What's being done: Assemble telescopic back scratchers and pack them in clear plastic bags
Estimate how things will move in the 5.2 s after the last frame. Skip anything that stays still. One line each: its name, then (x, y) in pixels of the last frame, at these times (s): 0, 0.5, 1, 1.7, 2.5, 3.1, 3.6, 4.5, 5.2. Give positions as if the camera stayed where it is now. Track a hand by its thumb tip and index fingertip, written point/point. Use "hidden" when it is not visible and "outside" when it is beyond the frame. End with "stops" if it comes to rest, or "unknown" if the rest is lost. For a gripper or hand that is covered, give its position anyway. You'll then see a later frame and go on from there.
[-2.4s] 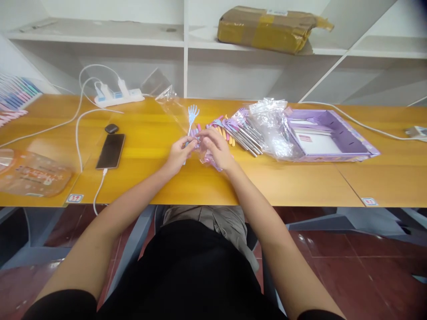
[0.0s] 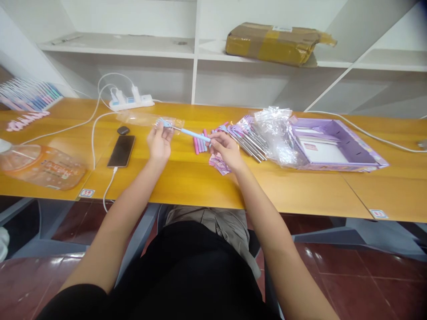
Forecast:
blue back scratcher: (184, 131) (181, 129) (177, 128) (182, 123) (182, 126) (183, 129) (189, 131) (197, 170) (184, 180)
clear plastic bag: (151, 120) (172, 122) (175, 126) (180, 118) (178, 123) (178, 124) (184, 125) (196, 164) (184, 180)
left hand: (162, 118)/(163, 125) (189, 129)/(185, 133) (198, 137)/(192, 139) (202, 142)/(197, 142) (203, 147)/(199, 139) (205, 150)/(202, 146) (209, 155)/(203, 151) (198, 139)/(197, 141) (192, 130)/(189, 145)
right hand: (210, 140)/(208, 139) (203, 144)/(206, 141) (198, 155)/(203, 142) (201, 148)/(202, 149) (208, 141)/(208, 144) (207, 142)/(209, 140) (201, 146)/(208, 149) (194, 161)/(199, 162) (222, 160)/(227, 156)

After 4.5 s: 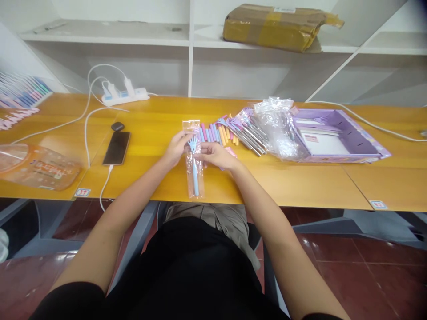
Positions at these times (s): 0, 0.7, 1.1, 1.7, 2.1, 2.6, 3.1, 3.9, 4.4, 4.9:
blue back scratcher: (194, 165) (182, 176) (182, 178) (183, 184) (184, 184) (184, 183) (184, 184) (186, 185) stops
clear plastic bag: (193, 160) (182, 176) (182, 178) (183, 184) (184, 183) (184, 183) (184, 183) (186, 182) stops
pink label card: hidden (224, 149) (218, 135) (205, 135) (203, 137) (202, 140) (202, 139) (201, 141) (202, 141) (198, 140)
left hand: (195, 133)/(194, 136) (188, 124)/(185, 140) (191, 127)/(192, 142) (206, 146)/(204, 146) (206, 147)/(206, 144) (208, 146)/(206, 145) (207, 146)/(202, 134) (201, 151)/(204, 136) (205, 150)/(202, 132) (202, 140)/(200, 142)
right hand: (191, 157)/(196, 157) (220, 155)/(226, 150) (218, 135)/(223, 138) (207, 137)/(209, 135) (206, 141)/(206, 136) (206, 142)/(205, 139) (209, 137)/(204, 138) (210, 139)/(202, 135) (211, 136)/(204, 132) (206, 142)/(200, 135)

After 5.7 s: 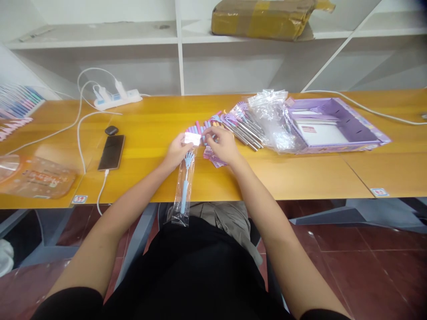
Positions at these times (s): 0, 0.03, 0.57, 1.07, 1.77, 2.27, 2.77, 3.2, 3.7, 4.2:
blue back scratcher: (186, 180) (186, 180) (186, 169) (251, 88) hidden hidden hidden hidden hidden hidden
clear plastic bag: (185, 179) (186, 179) (183, 162) (256, 80) hidden hidden hidden hidden hidden hidden
pink label card: (192, 139) (192, 139) (173, 127) (288, 37) hidden hidden hidden hidden hidden hidden
telescopic metal rod with pink claw: hidden hidden hidden hidden hidden hidden hidden hidden (250, 122) (275, 106)
left hand: (196, 143)/(193, 138) (196, 143)/(193, 137) (181, 130)/(170, 124) (177, 129)/(177, 130) (185, 134)/(186, 136) (183, 142)/(188, 140) (186, 148)/(188, 145) (186, 148)/(185, 149) (184, 151)/(181, 141) (180, 142)/(183, 146)
right hand: (206, 137)/(202, 138) (205, 137)/(202, 139) (183, 173)/(186, 168) (243, 107)/(242, 105) (303, 128)/(301, 127) (306, 109)/(296, 109) (250, 130)/(246, 129) (251, 129)/(251, 130) (249, 127)/(251, 127) (264, 99)/(256, 108)

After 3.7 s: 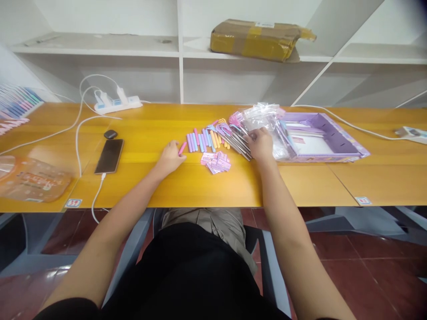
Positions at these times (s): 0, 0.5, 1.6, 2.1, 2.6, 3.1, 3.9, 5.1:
pink handle grip: (182, 148) (186, 143) (199, 147) (199, 148) (198, 147) (197, 149) (197, 150) (192, 147)
telescopic metal rod with pink claw: (246, 132) (268, 119) (236, 133) (236, 133) (236, 133) (234, 133) (233, 134) (218, 142)
left hand: (182, 157)/(180, 147) (179, 148)/(182, 152) (191, 152)/(194, 153) (191, 152)/(194, 153) (190, 151)/(194, 148) (191, 152)/(195, 155) (190, 153)/(195, 153) (185, 147)/(186, 150)
right hand: (245, 136)/(247, 136) (259, 112)/(251, 120) (241, 121)/(231, 135) (240, 121)/(231, 135) (238, 122)/(229, 134) (237, 123)/(227, 137) (231, 127)/(217, 139) (243, 125)/(227, 138)

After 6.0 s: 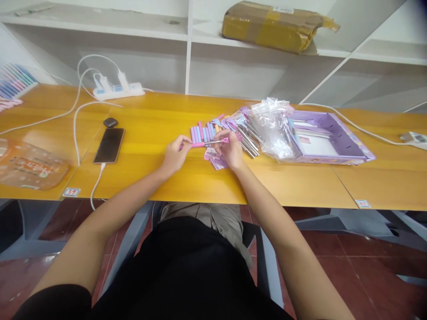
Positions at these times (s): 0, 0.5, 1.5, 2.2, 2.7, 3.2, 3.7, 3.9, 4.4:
pink handle grip: (196, 145) (197, 144) (181, 150) (132, 155) (166, 159) (187, 171) (186, 170) (178, 166) (125, 162)
telescopic metal rod with pink claw: (216, 141) (215, 142) (215, 151) (230, 165) (225, 164) (207, 173) (206, 172) (206, 169) (218, 173)
left hand: (189, 145)/(190, 145) (191, 145)/(192, 145) (187, 151)/(179, 155) (132, 154)/(126, 161) (165, 158)/(160, 163) (189, 170)/(182, 173) (187, 169)/(180, 172) (178, 165)/(171, 169) (122, 161)/(120, 167)
right hand: (234, 130)/(216, 138) (235, 129)/(214, 138) (242, 150)/(234, 150) (320, 174)/(309, 170) (285, 169)/(276, 164) (217, 176)/(217, 174) (215, 175)/(215, 173) (229, 172)/(226, 169) (315, 186)/(302, 180)

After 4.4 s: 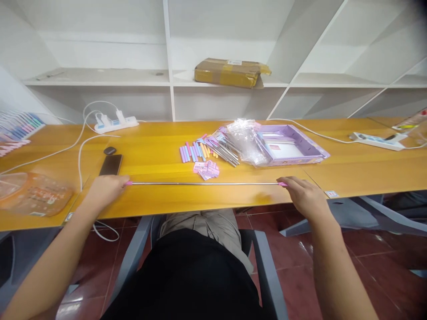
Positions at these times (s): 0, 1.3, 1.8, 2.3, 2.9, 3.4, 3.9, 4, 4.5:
pink handle grip: (126, 183) (180, 190) (182, 191) (154, 182) (131, 188) (133, 189) (168, 172) (176, 164) (186, 164)
telescopic metal rod with pink claw: (207, 183) (195, 189) (196, 189) (198, 182) (209, 190) (210, 189) (197, 168) (191, 163) (201, 160)
left hand: (124, 183)/(121, 189) (180, 189)/(178, 193) (180, 189)/(177, 193) (149, 183)/(149, 187) (129, 189)/(128, 192) (132, 189)/(130, 194) (164, 172)/(161, 177) (173, 167)/(172, 170) (190, 163)/(188, 167)
right hand: (287, 185)/(278, 181) (203, 191)/(205, 191) (204, 190)/(206, 191) (241, 184)/(237, 180) (280, 193)/(275, 188) (284, 192)/(275, 186) (231, 167)/(226, 166) (208, 164)/(206, 163) (210, 157)/(208, 158)

